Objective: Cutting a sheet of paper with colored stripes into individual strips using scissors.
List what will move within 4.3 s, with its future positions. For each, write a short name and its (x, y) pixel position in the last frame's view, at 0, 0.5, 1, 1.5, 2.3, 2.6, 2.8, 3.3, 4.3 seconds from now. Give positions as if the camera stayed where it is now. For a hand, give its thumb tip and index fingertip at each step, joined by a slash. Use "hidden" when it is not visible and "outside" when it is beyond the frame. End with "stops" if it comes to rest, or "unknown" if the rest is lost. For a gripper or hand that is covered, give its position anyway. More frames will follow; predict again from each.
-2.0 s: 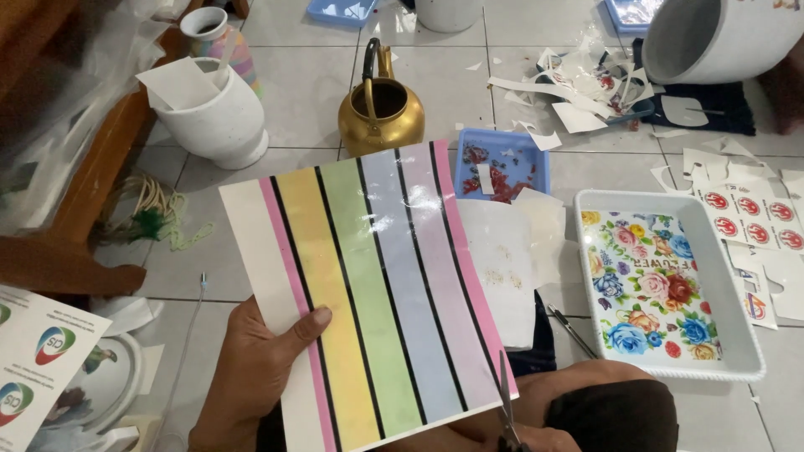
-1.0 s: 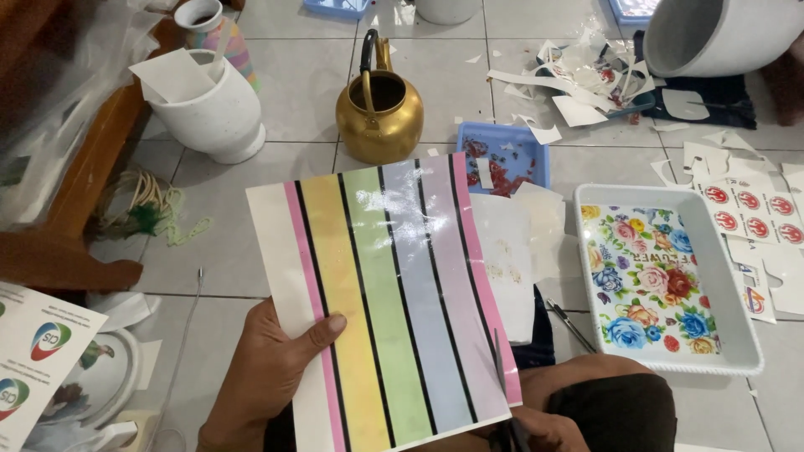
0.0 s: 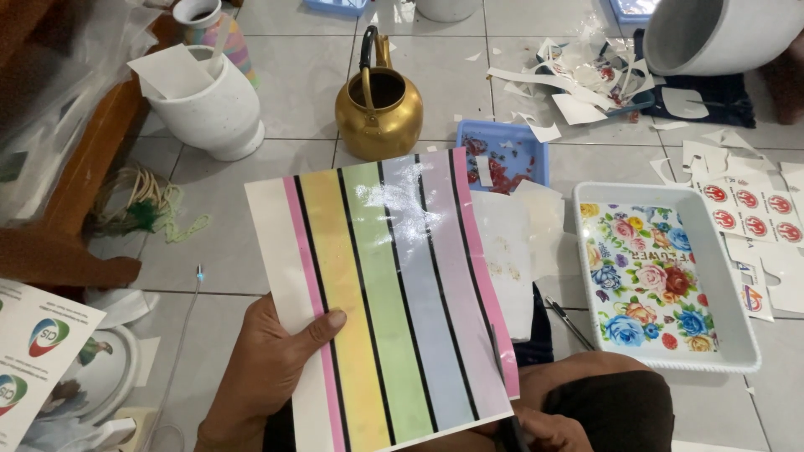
colored striped paper sheet: (388, 299) (387, 299) (396, 306) (398, 308) (405, 319) (410, 325) (409, 325) (409, 326) (417, 338)
black-handled scissors: (506, 399) (506, 400) (507, 382) (510, 382) (516, 378) (516, 373) (515, 371) (515, 366) (520, 362)
left hand: (340, 319)/(341, 305) (339, 318)/(339, 306) (349, 326)/(351, 311) (349, 326)/(351, 309) (356, 336)/(354, 316) (361, 340)/(357, 324) (360, 339)/(355, 320) (359, 341)/(355, 319) (367, 355)/(367, 331)
right hand: (500, 445)/(480, 417) (504, 445)/(482, 416) (503, 439)/(510, 363) (503, 445)/(505, 426) (514, 410)/(487, 391) (504, 427)/(487, 392) (506, 424)/(491, 393) (508, 422)/(501, 408) (507, 413)/(508, 415)

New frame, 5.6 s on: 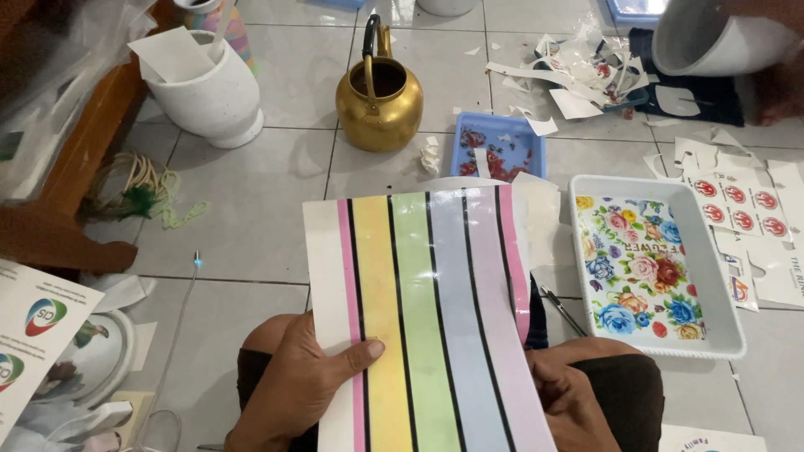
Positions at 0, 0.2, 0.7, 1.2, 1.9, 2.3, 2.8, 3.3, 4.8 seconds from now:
colored striped paper sheet: (425, 331) (426, 332) (430, 338) (428, 340) (438, 352) (435, 352) (432, 356) (433, 362) (435, 368)
black-handled scissors: (520, 340) (521, 339) (522, 332) (519, 329) (530, 319) (524, 318) (523, 323) (526, 332) (529, 325)
left hand: (376, 349)/(374, 329) (376, 352)/(377, 327) (379, 359)/(380, 334) (377, 361)/(376, 337) (388, 376)/(392, 341) (384, 376)/(391, 342) (373, 358)/(380, 347) (384, 343)/(386, 336) (385, 354)/(382, 340)
right hand: (499, 396)/(496, 382) (502, 403)/(498, 367) (501, 386)/(499, 375) (499, 389)/(502, 383) (508, 376)/(498, 345) (504, 372)/(508, 378) (502, 379)/(507, 382) (512, 384)/(508, 354) (504, 379)/(501, 357)

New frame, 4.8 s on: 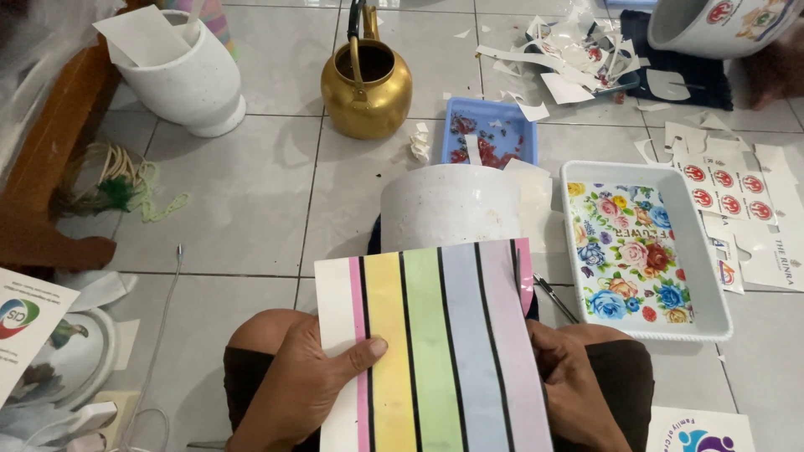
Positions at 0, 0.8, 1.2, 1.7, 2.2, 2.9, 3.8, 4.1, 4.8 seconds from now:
colored striped paper sheet: (428, 359) (434, 366) (428, 367) (422, 368) (416, 367) (458, 296) (471, 279) (459, 274) (414, 232)
black-handled scissors: (523, 314) (525, 300) (519, 301) (508, 307) (540, 306) (599, 326) (619, 338) (608, 333) (508, 363)
thin pink paper strip with white back: (526, 274) (531, 277) (524, 277) (512, 288) (485, 323) (457, 361) stops
left hand: (378, 346)/(375, 332) (383, 353)/(385, 341) (380, 353)/(379, 345) (375, 351)/(374, 335) (376, 342)/(381, 333) (392, 353)/(401, 338) (401, 305)/(401, 291) (392, 298)/(395, 282) (343, 271)/(343, 251)
right hand: (498, 368)/(494, 347) (501, 355)/(493, 326) (495, 361)/(495, 345) (486, 358)/(487, 350) (502, 347)/(504, 320) (553, 321)/(574, 312) (552, 346)/(571, 328) (541, 346)/(559, 325) (494, 419)/(492, 398)

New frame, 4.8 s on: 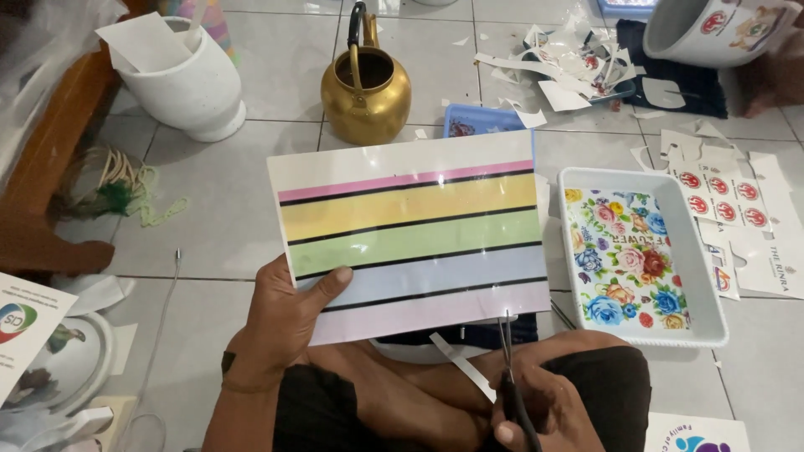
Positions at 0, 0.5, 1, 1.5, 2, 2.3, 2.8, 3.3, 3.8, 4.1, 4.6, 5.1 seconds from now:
colored striped paper sheet: (416, 239) (423, 246) (415, 250) (412, 249) (407, 261) (405, 266) (396, 265) (394, 265) (382, 246) (385, 247) (393, 248) (391, 248)
black-handled scissors: (509, 370) (505, 358) (514, 354) (512, 354) (483, 359) (478, 367) (476, 364) (475, 362) (477, 375) (491, 398) (481, 367) (481, 357)
left hand: (345, 277)/(345, 257) (348, 284)/(349, 262) (342, 284)/(343, 264) (341, 285)/(342, 262) (343, 282)/(349, 265) (343, 285)/(348, 272) (333, 289)/(338, 273) (329, 289)/(333, 276) (321, 262)/(326, 251) (324, 260)/(330, 248) (326, 267)/(330, 255) (324, 268)/(328, 253)
right hand: (495, 427)/(492, 404) (493, 410)/(481, 382) (501, 407)/(493, 388) (500, 410)/(484, 380) (472, 395)/(468, 386) (464, 408)/(462, 397) (458, 403)/(458, 392) (456, 406)/(458, 393) (464, 411)/(460, 400) (488, 420)/(475, 421) (462, 405)/(461, 396) (462, 399)/(461, 384)

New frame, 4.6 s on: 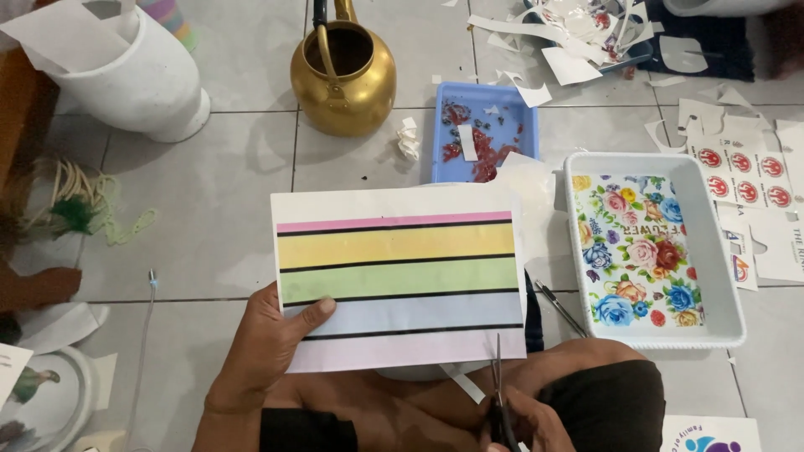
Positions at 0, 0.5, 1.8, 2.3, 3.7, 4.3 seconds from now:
black-handled scissors: (499, 394) (498, 386) (498, 386) (499, 379) (501, 375) (505, 369)
left hand: (330, 307)/(332, 290) (328, 311)/(330, 291) (328, 316)/(330, 297) (328, 316)/(329, 297) (329, 319)/(331, 300) (335, 329)/(339, 309)
right hand: (483, 440)/(479, 424) (483, 436)/(479, 412) (483, 436)/(480, 415) (485, 432)/(484, 420) (489, 431)/(485, 415) (484, 417)/(484, 400)

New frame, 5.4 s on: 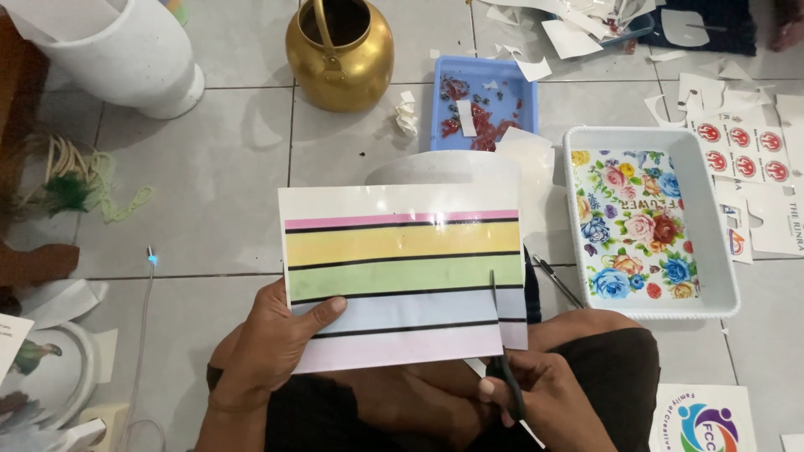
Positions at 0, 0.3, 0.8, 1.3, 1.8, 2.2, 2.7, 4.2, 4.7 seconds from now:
colored striped paper sheet: (404, 276) (409, 279) (404, 279) (381, 270) (393, 281) (394, 284) (413, 299) (415, 307) (421, 317)
black-handled scissors: (500, 339) (510, 341) (514, 371) (534, 383) (529, 364) (521, 364) (523, 346) (526, 339) (525, 334)
left hand: (340, 306)/(342, 287) (341, 308)/(344, 289) (337, 308)/(341, 288) (314, 306)/(319, 286) (327, 314)/(332, 292) (332, 318)/(333, 296) (341, 328)/(345, 304) (347, 340)/(353, 313) (353, 349)/(358, 324)
right hand: (481, 384)/(490, 391) (494, 392)/(494, 392) (510, 422)/(506, 366) (551, 431)/(524, 352) (557, 410)/(517, 356) (542, 404)/(503, 377) (523, 403)/(507, 383) (495, 398)/(494, 363) (502, 387)/(495, 365)

